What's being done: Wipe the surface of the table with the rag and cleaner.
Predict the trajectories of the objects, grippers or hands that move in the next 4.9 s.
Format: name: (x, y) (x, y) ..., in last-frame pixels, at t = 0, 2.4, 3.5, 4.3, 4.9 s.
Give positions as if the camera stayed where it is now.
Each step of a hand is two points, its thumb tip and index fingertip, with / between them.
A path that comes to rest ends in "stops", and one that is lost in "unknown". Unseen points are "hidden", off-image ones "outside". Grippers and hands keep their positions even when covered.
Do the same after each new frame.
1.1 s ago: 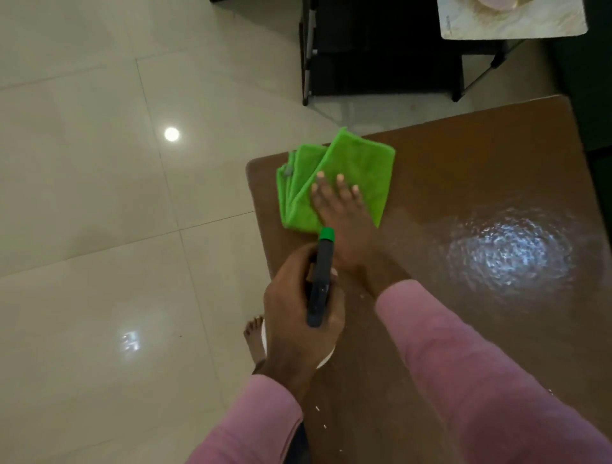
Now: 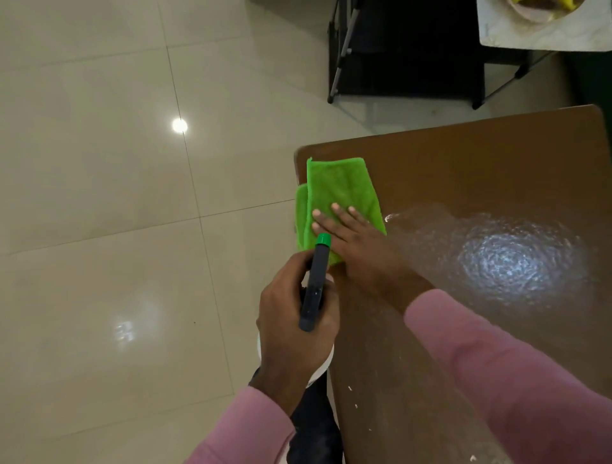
green cleaning cloth: (338, 206) (559, 255) (569, 322) (511, 339) (362, 293)
white spray bottle with black trigger head and green nozzle: (312, 304) (541, 332) (453, 434) outside outside
left hand: (333, 276)/(333, 256) (580, 334)/(562, 331) (474, 421)/(471, 430) outside outside
right hand: (345, 253)/(316, 223) (554, 300)/(545, 256) (551, 353)/(539, 322) (481, 375)/(490, 326) (372, 332)/(345, 293)

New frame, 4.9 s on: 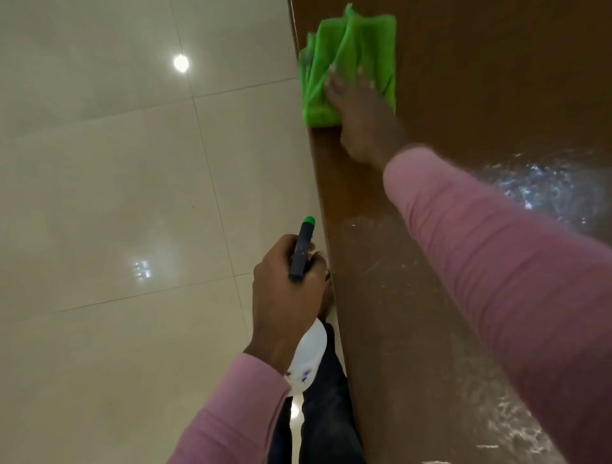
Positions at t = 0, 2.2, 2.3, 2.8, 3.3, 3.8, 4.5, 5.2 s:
green cleaning cloth: (348, 67) hidden outside (609, 234) (492, 237) (419, 225) (455, 258) outside
white spray bottle with black trigger head and green nozzle: (299, 264) (588, 322) (572, 319) (493, 299) (484, 322) (468, 334) (386, 363) (520, 332)
left hand: (317, 252)/(320, 250) outside/(596, 316) (601, 317)/(582, 315) (522, 282)/(513, 274) (513, 305)/(499, 288) (486, 315)/(488, 288) (408, 347)/(413, 331) (552, 321)/(535, 302)

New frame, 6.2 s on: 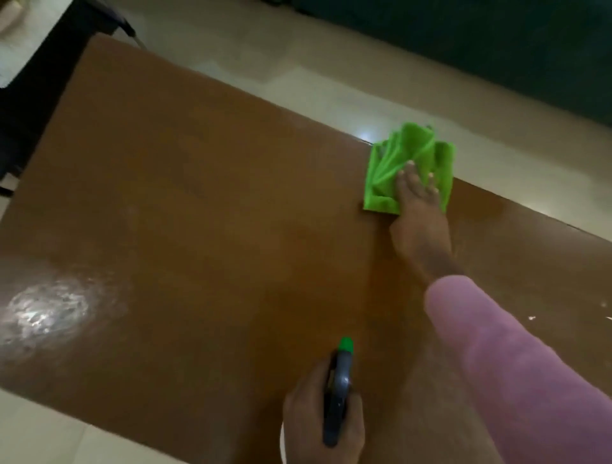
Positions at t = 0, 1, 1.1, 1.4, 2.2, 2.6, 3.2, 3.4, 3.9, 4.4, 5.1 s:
green cleaning cloth: (408, 168) (294, 178) (290, 218) (408, 295) (278, 461) outside outside outside outside outside outside
white spray bottle with black trigger head and green nozzle: (335, 411) (199, 319) (205, 334) (232, 349) (287, 461) outside outside outside outside outside (437, 444)
left hand: (357, 362)/(365, 339) (225, 295)/(227, 276) (232, 308)/(241, 290) (263, 333)/(268, 320) (326, 453)/(332, 452) outside outside outside outside outside (456, 453)/(444, 441)
right hand: (407, 216)/(401, 167) (291, 226)/(279, 178) (301, 263)/(280, 218) (371, 345)/(393, 292) outside/(266, 457) unknown

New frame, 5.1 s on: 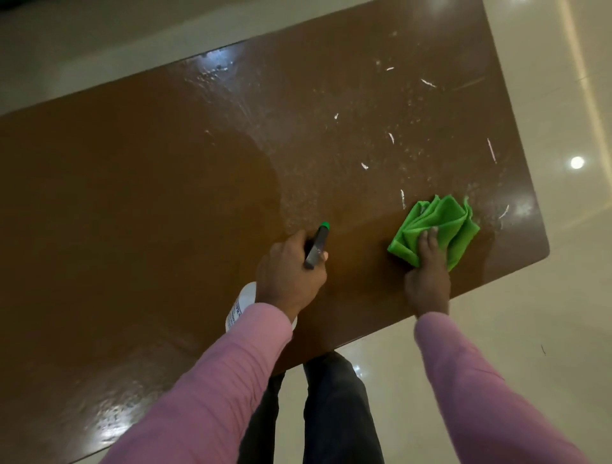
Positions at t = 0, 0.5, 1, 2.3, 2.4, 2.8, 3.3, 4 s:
green cleaning cloth: (435, 230) (445, 187) (398, 161) (400, 77) (392, 79) (308, 85) (218, 105) (348, 22)
white spray bottle with black trigger head and green nozzle: (314, 255) (251, 240) (252, 233) (241, 172) (244, 175) (233, 182) (219, 181) (227, 182)
left hand: (327, 249)/(317, 249) (265, 229)/(263, 228) (263, 223)/(265, 222) (251, 159)/(246, 153) (253, 158)/(249, 150) (239, 162)/(237, 151) (224, 157)/(223, 148) (237, 160)/(230, 149)
right hand: (420, 275)/(427, 229) (433, 235)/(438, 188) (405, 207)/(390, 168) (398, 131)/(393, 84) (371, 126)/(372, 81) (332, 131)/(303, 91) (251, 126)/(211, 106) (372, 77)/(346, 30)

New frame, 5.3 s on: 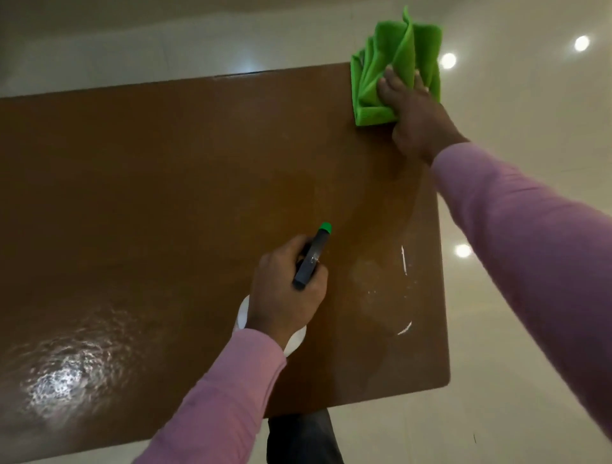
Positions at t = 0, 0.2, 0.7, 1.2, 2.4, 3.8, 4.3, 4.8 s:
green cleaning cloth: (395, 70) (391, 169) (401, 136) (400, 356) (366, 378) (363, 369) (414, 366) (421, 154)
white spray bottle with black trigger head and green nozzle: (306, 271) (328, 298) (321, 346) (269, 372) (331, 371) (311, 363) (310, 370) (305, 373)
left hand: (324, 259)/(324, 250) (344, 286)/(345, 284) (336, 335)/(334, 337) (289, 361)/(291, 352) (342, 367)/(337, 376) (330, 351)/(328, 338) (330, 357)/(329, 339) (324, 352)/(321, 328)
right hand: (403, 125)/(384, 75) (408, 223)/(381, 179) (409, 191)/(389, 141) (401, 399)/(388, 352) (353, 418)/(354, 377) (375, 416)/(353, 370) (394, 412)/(406, 362) (404, 201)/(413, 157)

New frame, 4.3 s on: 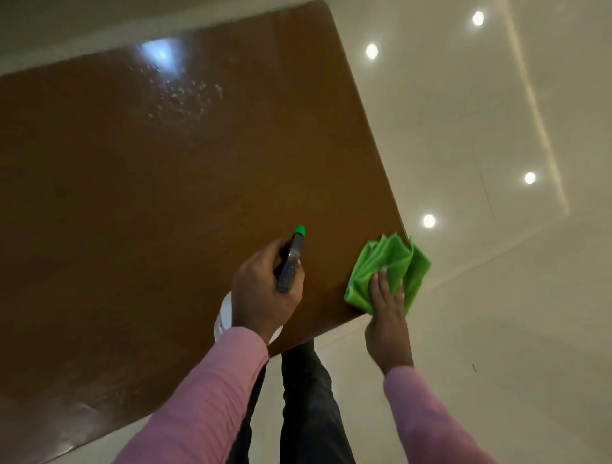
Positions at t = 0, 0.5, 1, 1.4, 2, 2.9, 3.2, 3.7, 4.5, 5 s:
green cleaning cloth: (387, 274) (344, 82) (292, 39) (231, 95) (326, 159) (286, 323) (345, 294) (248, 338) outside outside
white spray bottle with black trigger head and green nozzle: (287, 275) (281, 271) (258, 254) (256, 250) (262, 297) (199, 428) outside outside outside outside
left hand: (301, 257)/(298, 246) (293, 248)/(287, 232) (269, 232)/(262, 223) (268, 226)/(263, 220) (274, 277)/(263, 253) (219, 405)/(203, 385) (168, 445)/(151, 422) outside outside outside
right hand: (380, 322)/(379, 271) (340, 126)/(339, 89) (316, 84)/(286, 40) (262, 127)/(218, 98) (350, 199)/(321, 160) (315, 351)/(276, 327) (325, 328)/(328, 284) (234, 372)/(241, 326) outside outside

